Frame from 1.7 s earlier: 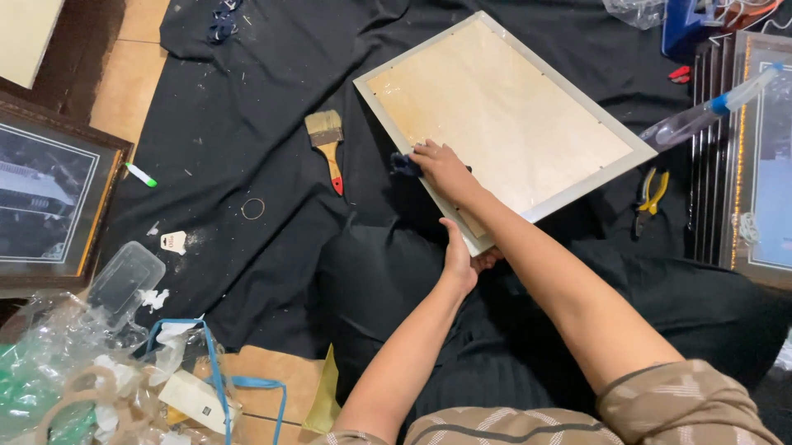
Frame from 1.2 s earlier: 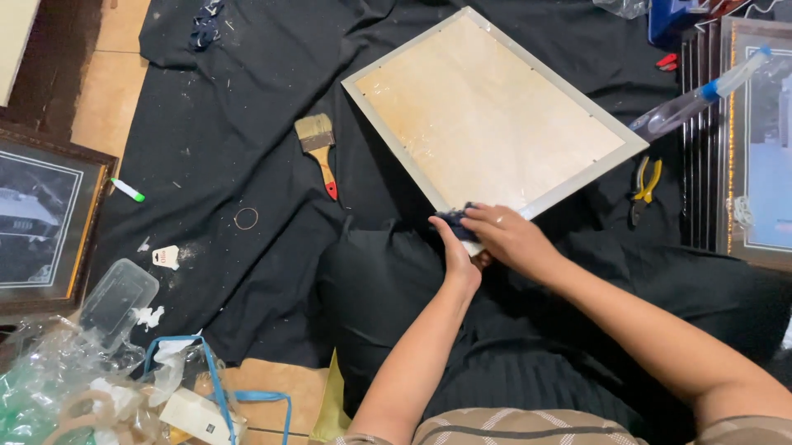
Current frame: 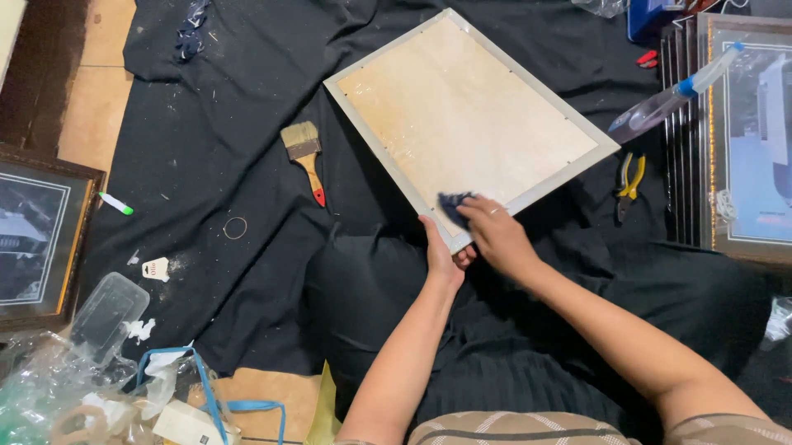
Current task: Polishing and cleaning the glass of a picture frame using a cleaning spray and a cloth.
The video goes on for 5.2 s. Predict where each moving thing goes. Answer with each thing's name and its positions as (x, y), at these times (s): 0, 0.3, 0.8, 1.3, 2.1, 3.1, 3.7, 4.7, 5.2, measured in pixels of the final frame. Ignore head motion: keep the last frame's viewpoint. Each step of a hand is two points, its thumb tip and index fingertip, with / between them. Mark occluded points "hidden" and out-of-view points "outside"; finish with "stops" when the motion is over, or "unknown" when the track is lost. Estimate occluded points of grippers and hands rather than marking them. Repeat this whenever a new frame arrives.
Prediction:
brown and gold picture frame: (467, 124) (462, 120) (461, 123) (469, 122) (465, 125) (469, 126) (469, 126) (473, 126) (472, 140)
dark navy cleaning cloth: (454, 206) (393, 178) (442, 221) (459, 218) (571, 132) (513, 183) (449, 215) (483, 160) (569, 116)
left hand: (415, 211)/(459, 226) (410, 209)/(456, 220) (418, 208)/(462, 218) (426, 208)/(465, 226) (420, 211)/(463, 221) (416, 211)/(464, 226) (419, 216)/(455, 222) (417, 216)/(463, 228) (436, 218)/(465, 244)
right hand: (474, 225)/(459, 209) (408, 189)/(395, 175) (461, 232)/(446, 222) (481, 197)/(474, 189) (603, 104)/(601, 84) (537, 185)/(521, 164) (452, 240)/(443, 223) (499, 162)/(484, 153) (586, 126)/(589, 121)

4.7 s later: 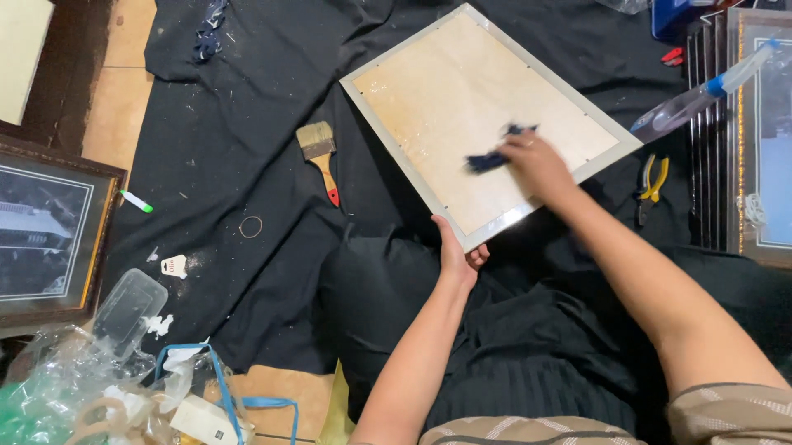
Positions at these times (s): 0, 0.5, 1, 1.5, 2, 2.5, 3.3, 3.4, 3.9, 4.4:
brown and gold picture frame: (486, 121) (485, 135) (507, 146) (490, 143) (487, 138) (478, 127) (476, 114) (475, 113) (478, 113) (481, 122)
dark navy cleaning cloth: (495, 156) (585, 112) (609, 150) (434, 202) (536, 134) (552, 108) (516, 62) (461, 47) (528, 28) (529, 53)
left hand: (427, 212)/(474, 225) (446, 214)/(475, 241) (438, 219)/(442, 215) (435, 222)/(436, 214) (447, 219)/(439, 213) (448, 213)/(434, 207) (456, 215)/(452, 208) (456, 215)/(451, 209) (459, 217)/(452, 209) (459, 222)/(453, 213)
right hand: (512, 158)/(497, 149) (602, 123)/(606, 118) (623, 166)/(627, 161) (443, 227)/(426, 214) (527, 159)/(519, 144) (550, 136)/(544, 118) (502, 89)/(496, 74) (462, 81)/(452, 66) (525, 48)/(518, 36) (533, 85)/(526, 63)

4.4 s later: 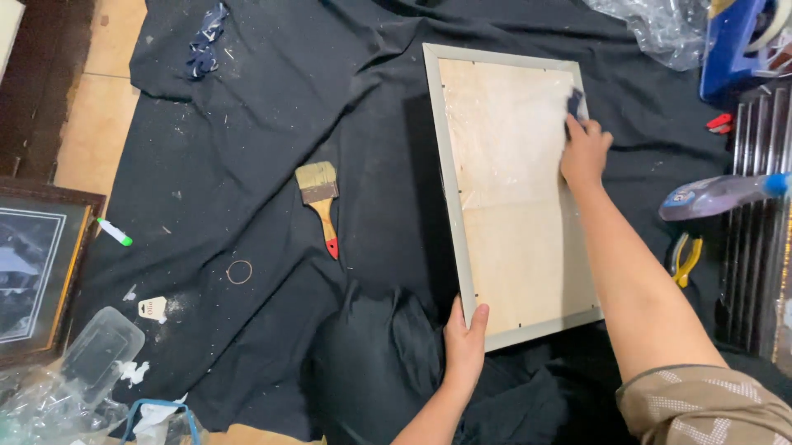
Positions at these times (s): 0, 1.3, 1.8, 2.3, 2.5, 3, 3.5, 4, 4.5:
brown and gold picture frame: (517, 195) (533, 230) (610, 192) (733, 235) (599, 226) (511, 240) (486, 218) (509, 227) (512, 222)
dark navy cleaning cloth: (574, 106) (504, 280) (642, 245) hidden hidden hidden (624, 269) (612, 251) (383, 213)
left hand: (483, 309)/(475, 291) (456, 299)/(452, 282) (535, 305)/(538, 257) (480, 266)/(486, 262) (421, 254)/(457, 251) (407, 260)/(426, 252) (425, 253)/(434, 243) (420, 254)/(456, 250) (413, 258)/(453, 250)
right hand: (573, 142)/(569, 117) (514, 340)/(497, 294) (587, 285)/(620, 265) outside (776, 296)/(756, 284) (664, 229)/(640, 229) (610, 260)/(621, 252) (591, 276)/(602, 253) (387, 238)/(374, 219)

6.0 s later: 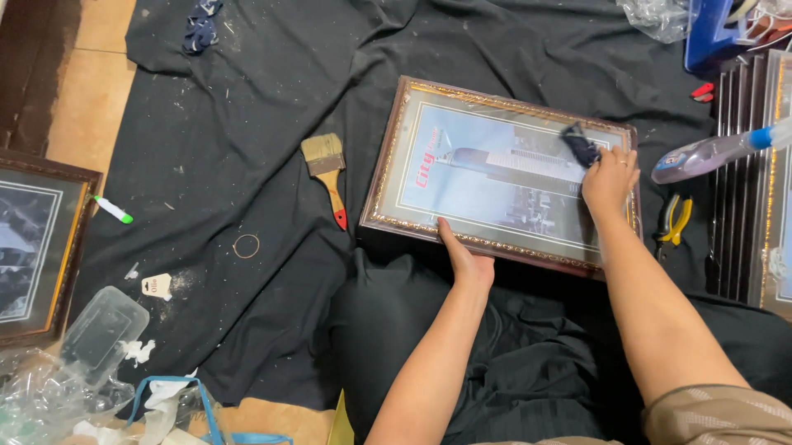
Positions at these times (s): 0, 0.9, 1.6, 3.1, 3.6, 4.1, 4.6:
brown and gold picture frame: (505, 177) (505, 173) (510, 178) (507, 169) (503, 169) (508, 162) (503, 158)
dark navy cleaning cloth: (580, 147) (492, 101) (591, 200) (482, 136) (481, 102) (383, 180) hidden
left hand: (432, 208)/(453, 217) (430, 208)/(449, 225) (429, 212)/(445, 221) (415, 210)/(441, 214) (403, 216)/(442, 212) (412, 221)/(450, 222) (412, 222)/(451, 222)
right hand: (596, 165)/(598, 151) (503, 126)/(487, 109) (598, 237)/(590, 213) (482, 143)/(475, 153) (493, 124)/(482, 112) (413, 193)/(390, 185) (392, 184)/(373, 184)

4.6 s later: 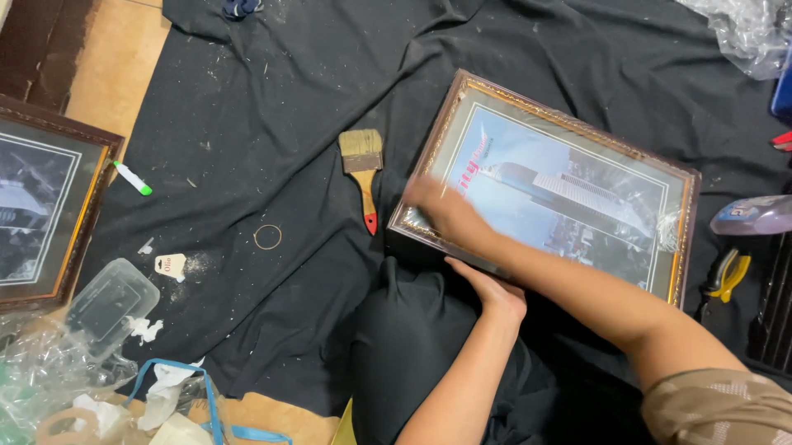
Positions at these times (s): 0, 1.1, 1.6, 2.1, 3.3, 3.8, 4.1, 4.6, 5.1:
brown and gold picture frame: (551, 193) (556, 193) (551, 212) (562, 224) (568, 222) (567, 205) (571, 206) (563, 216) (564, 231)
dark navy cleaning cloth: hidden (445, 69) (397, 234) (539, 288) (685, 151) (543, 91) (472, 62) (583, 171) (646, 221)
left hand: (437, 249)/(478, 248) (446, 263)/(482, 238) (450, 231)/(421, 238) (448, 246)/(479, 227) (488, 246)/(490, 259) (488, 234)/(491, 252) (485, 244)/(506, 244) (473, 234)/(491, 245) (468, 243)/(487, 248)
right hand: (421, 201)/(400, 197) (455, 96)/(446, 86) (430, 257)/(409, 249) (569, 330)/(546, 305) (672, 170)/(670, 151) (533, 114)/(527, 95) (465, 90)/(460, 71) (609, 198)/(604, 177) (695, 229)/(701, 213)

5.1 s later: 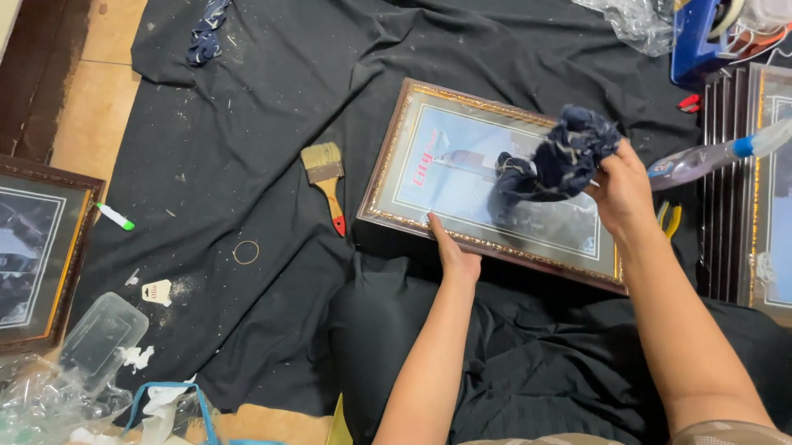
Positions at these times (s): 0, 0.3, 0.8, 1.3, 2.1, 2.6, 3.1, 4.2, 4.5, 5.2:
brown and gold picture frame: (501, 183) (498, 178) (495, 176) (496, 183) (478, 178) (473, 168) (486, 159) (495, 167) (504, 179) (497, 188)
dark navy cleaning cloth: (559, 158) (526, 188) (418, 161) (592, 189) (543, 213) (516, 227) (592, 195) (617, 202) (604, 202) (522, 169)
left hand: (422, 203)/(444, 216) (422, 203)/(443, 215) (414, 199)/(441, 209) (409, 212)/(439, 219) (388, 232)/(414, 220) (392, 214)/(411, 215) (421, 212)/(435, 221) (376, 185)/(370, 196) (398, 187)/(404, 198) (393, 175)/(411, 201)
right hand: (596, 156)/(596, 142) (538, 206)/(531, 186) (409, 183)/(400, 165) (588, 211)/(587, 195) (557, 243)/(536, 227) (507, 256)/(484, 240) (572, 215)/(585, 194) (609, 223)/(615, 204) (579, 213)/(583, 204) (526, 178)/(523, 159)

